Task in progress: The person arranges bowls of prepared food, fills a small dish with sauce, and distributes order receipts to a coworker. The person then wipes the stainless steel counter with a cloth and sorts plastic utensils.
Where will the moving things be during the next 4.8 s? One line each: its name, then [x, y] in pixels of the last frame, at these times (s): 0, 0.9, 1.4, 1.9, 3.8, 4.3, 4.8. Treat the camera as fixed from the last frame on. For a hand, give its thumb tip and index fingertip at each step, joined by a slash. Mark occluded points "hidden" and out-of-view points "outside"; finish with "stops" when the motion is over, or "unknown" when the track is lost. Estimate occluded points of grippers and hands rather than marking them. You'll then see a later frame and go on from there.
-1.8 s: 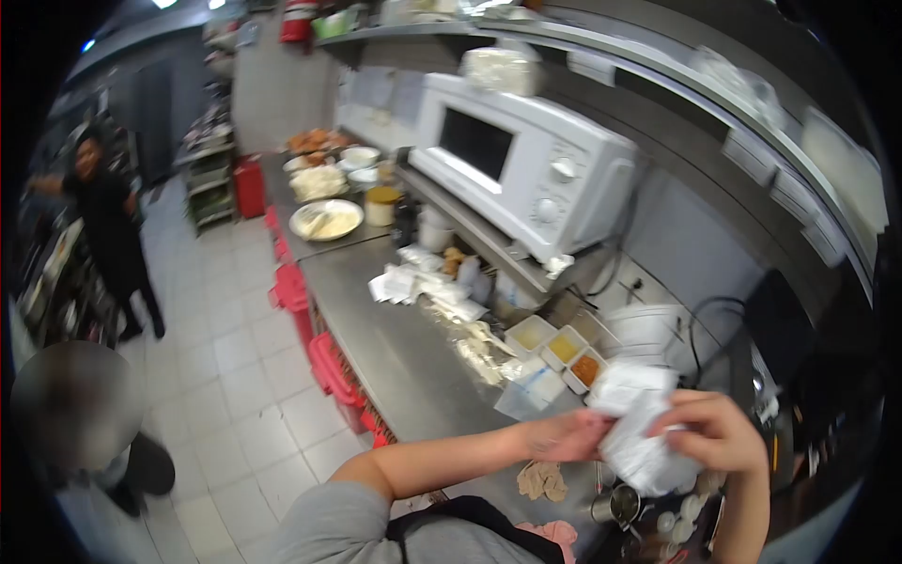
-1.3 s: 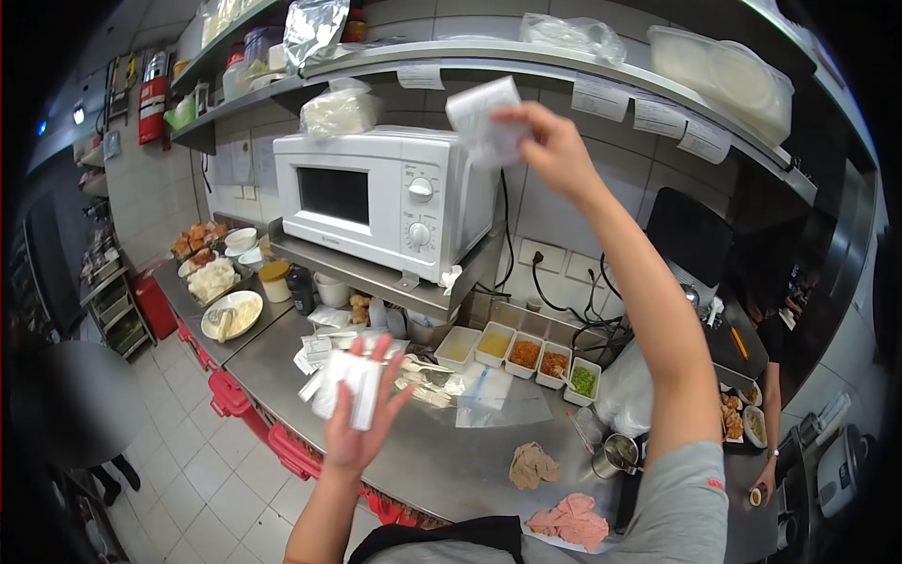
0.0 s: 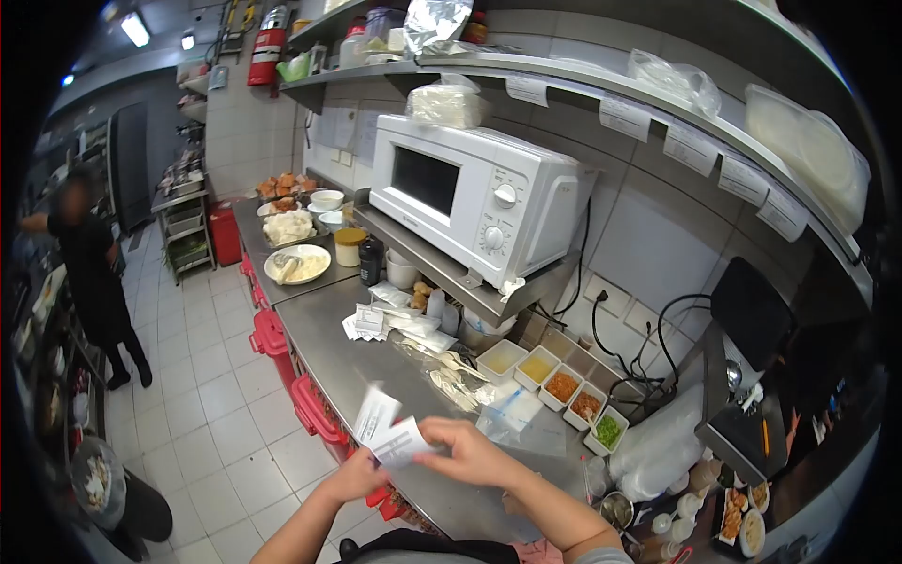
white order receipt: [399, 443] [233, 516] [102, 527] hidden hidden hidden hidden
white order receipt: [375, 415] [209, 484] [80, 488] [80, 410] hidden hidden hidden
left hand: [403, 471]/[399, 427] [208, 521]/[216, 497] unknown
right hand: [418, 459]/[414, 447] [240, 509]/[238, 505] [103, 513]/[98, 502] [88, 415]/[83, 404] unknown

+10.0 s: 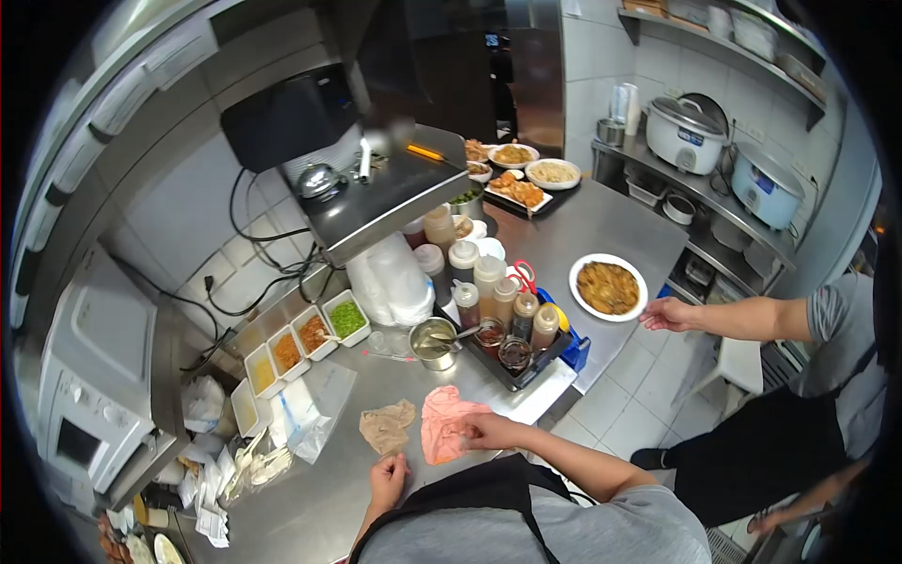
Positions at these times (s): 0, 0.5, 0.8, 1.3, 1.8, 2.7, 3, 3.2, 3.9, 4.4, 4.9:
white order receipt: [77, 152] [77, 152] [77, 152] [77, 152] [77, 152] [74, 169] [76, 168] [77, 166] [78, 161] [125, 256] [185, 501]
white bowl of brown food: [607, 288] [607, 288] [590, 268] [575, 240] stops
left hand: [401, 456]/[404, 471] [400, 447]/[401, 461] [399, 445]/[401, 460] [398, 447]/[398, 460] [227, 304]/[248, 328] [66, 199]/[63, 191] [68, 196]/[68, 190] [70, 197]/[71, 190] [68, 195]/[69, 186] [134, 283]/[128, 255] [197, 498]/[183, 500]
right hand: [467, 446]/[465, 435] [618, 322]/[611, 323] [601, 302]/[595, 300] [586, 294]/[584, 288] [588, 319]/[589, 315] [591, 347]/[595, 342] [591, 347]/[596, 344] [592, 347]/[597, 344] [596, 347]/[597, 341] [593, 348]/[596, 345] [590, 363]/[588, 362]

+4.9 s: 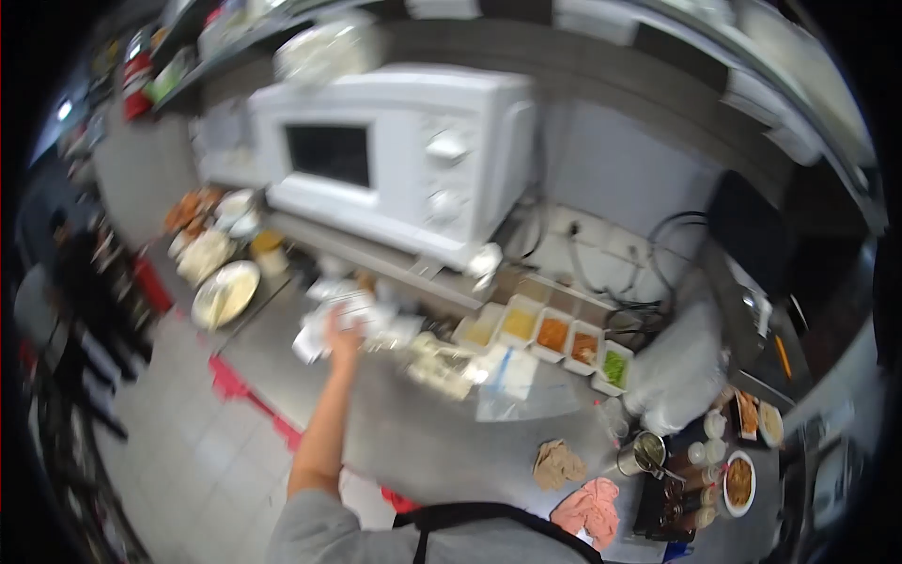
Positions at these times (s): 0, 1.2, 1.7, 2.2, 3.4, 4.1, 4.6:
white order receipt: [757, 96] [762, 112] [688, 176] hidden hidden hidden hidden
left hand: [360, 322]/[344, 306] [778, 117]/[763, 107] [707, 179]/[696, 167] unknown
right hand: [669, 563]/[667, 562] outside outside unknown

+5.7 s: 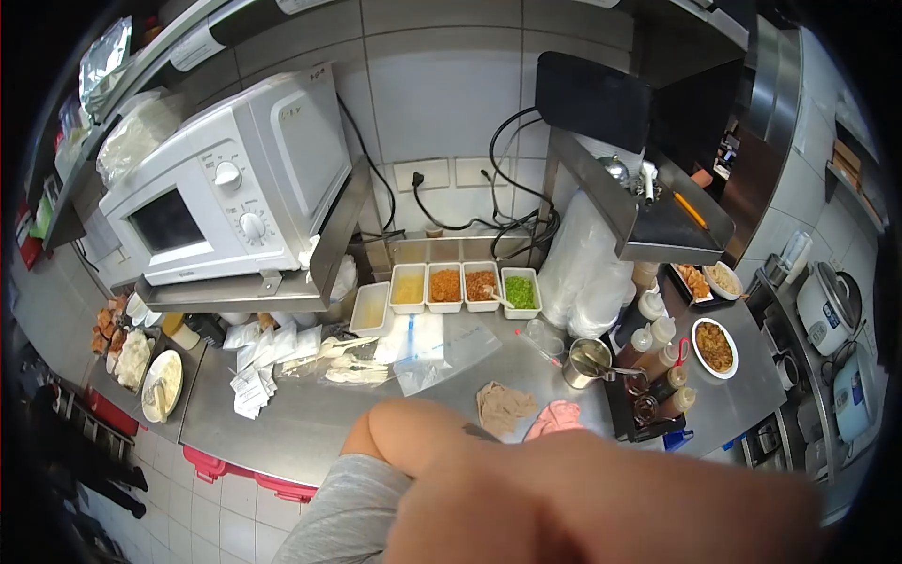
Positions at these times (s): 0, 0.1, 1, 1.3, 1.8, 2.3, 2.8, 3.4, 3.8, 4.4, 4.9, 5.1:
white order receipt: outside outside outside outside outside outside [646, 4] [646, 4] [646, 4] [646, 4] hidden hidden
pink cloth: [557, 419] [557, 419] [553, 435] [549, 434] [548, 433] [554, 426] [555, 423] [557, 420] [556, 420] [551, 426] [456, 417] [385, 457]
left hand: outside outside [583, 331]/[578, 329] [503, 418]/[519, 404] [538, 386]/[537, 370] outside outside outside/[288, 15] [249, 2]/[270, 4] [383, 378]/[395, 379] [319, 467]/[331, 471] [314, 467]/[328, 481]
right hand: [564, 453]/[559, 456] [565, 453]/[560, 456] [562, 455]/[557, 455] [572, 442]/[576, 432] [572, 436]/[580, 439] [571, 436]/[579, 439] [575, 434]/[577, 431] [574, 432]/[579, 430] [572, 434]/[581, 437] [558, 416]/[566, 411] [433, 443]/[427, 420] [371, 474]/[363, 467]

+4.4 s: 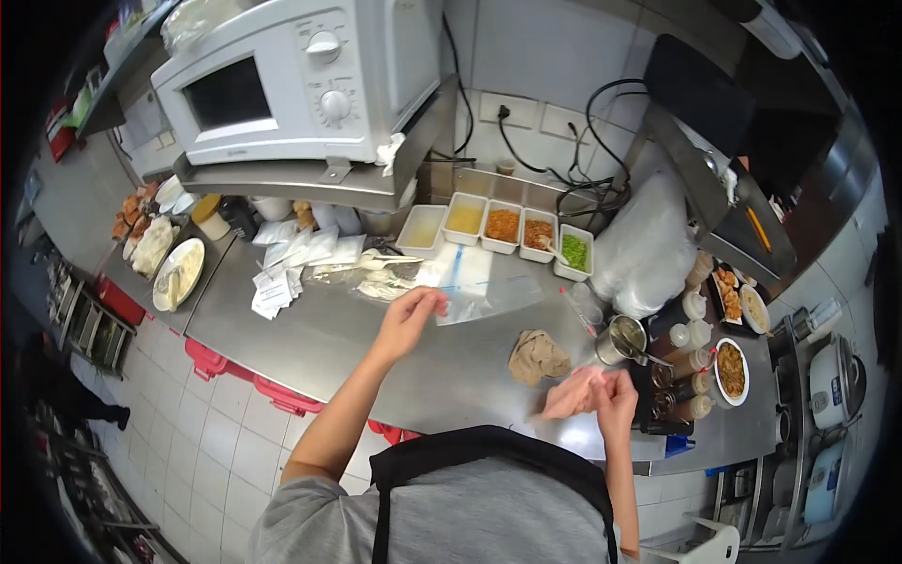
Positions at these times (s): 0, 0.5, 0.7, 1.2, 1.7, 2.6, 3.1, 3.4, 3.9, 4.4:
pink cloth: [574, 393] [485, 360] [403, 385] [488, 386] stops
white plastic spoon: hidden hidden hidden hidden [375, 254] [382, 265] [397, 278] [370, 255] [382, 269] [415, 340]
left hand: [434, 298]/[445, 302] [333, 382]/[345, 389] [328, 380]/[338, 399] [347, 309]/[348, 287] [324, 274]/[322, 253] [344, 279]/[330, 254] [345, 280]/[331, 255] [344, 281]/[328, 257] [334, 279]/[326, 265] [379, 314]/[407, 313]
right hand: [592, 384]/[599, 382] [458, 380]/[459, 355] [387, 399]/[380, 390] [417, 304]/[411, 294] [397, 268]/[394, 262] [396, 269]/[397, 262] [409, 279]/[408, 271] [384, 269]/[388, 253] [388, 284]/[394, 281] [391, 346]/[391, 354]

